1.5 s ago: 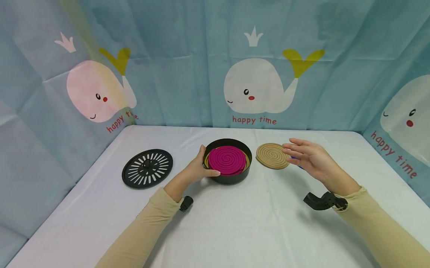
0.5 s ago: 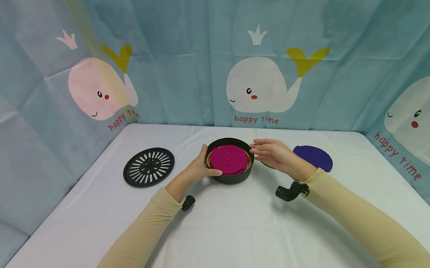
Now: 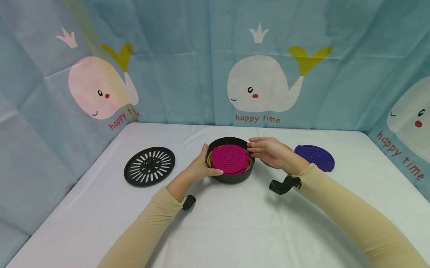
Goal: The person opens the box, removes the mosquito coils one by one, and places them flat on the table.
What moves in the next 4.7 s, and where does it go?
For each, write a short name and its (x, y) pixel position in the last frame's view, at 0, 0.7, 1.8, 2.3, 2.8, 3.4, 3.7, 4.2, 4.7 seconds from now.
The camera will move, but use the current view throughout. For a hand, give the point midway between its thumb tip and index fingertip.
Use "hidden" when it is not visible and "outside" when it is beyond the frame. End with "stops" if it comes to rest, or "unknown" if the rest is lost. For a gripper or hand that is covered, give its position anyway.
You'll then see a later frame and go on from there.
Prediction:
magenta mosquito coil: (230, 158) (230, 158) (226, 158) (226, 158) (226, 158) (230, 157) (238, 155) (256, 150) (279, 147)
right hand: (248, 142) (241, 143) (236, 146) (234, 148) (230, 150) (236, 150) (247, 147) (264, 144) (289, 142)

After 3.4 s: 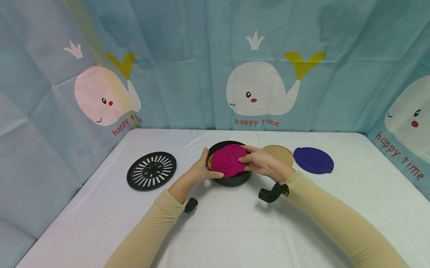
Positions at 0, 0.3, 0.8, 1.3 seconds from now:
magenta mosquito coil: (230, 160) (238, 157) (254, 152) (277, 149)
right hand: (235, 153) (246, 149) (262, 146) (287, 144)

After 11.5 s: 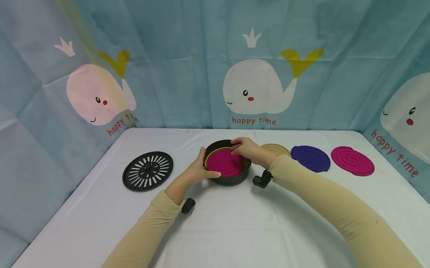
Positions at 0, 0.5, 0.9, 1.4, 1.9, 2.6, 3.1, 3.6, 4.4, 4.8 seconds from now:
magenta mosquito coil: (225, 162) (226, 161) (226, 160) (233, 157) (257, 157) (277, 177) (283, 190) stops
right hand: (227, 148) (228, 144) (228, 149) (240, 142) (266, 146) (283, 164) (285, 174) (289, 172) (294, 167) (284, 158)

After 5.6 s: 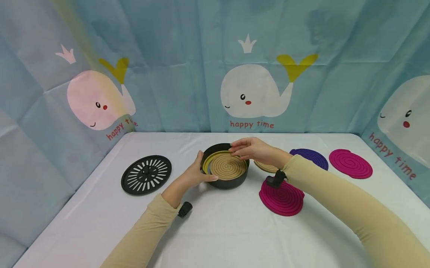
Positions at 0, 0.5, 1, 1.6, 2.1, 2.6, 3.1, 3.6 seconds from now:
tan mosquito coil: (228, 167) (228, 167) (228, 167) (228, 166) (228, 166) (227, 165) (227, 160) (241, 150)
right hand: (229, 149) (217, 151) (215, 154) (214, 155) (214, 155) (217, 151) (224, 144) (247, 133)

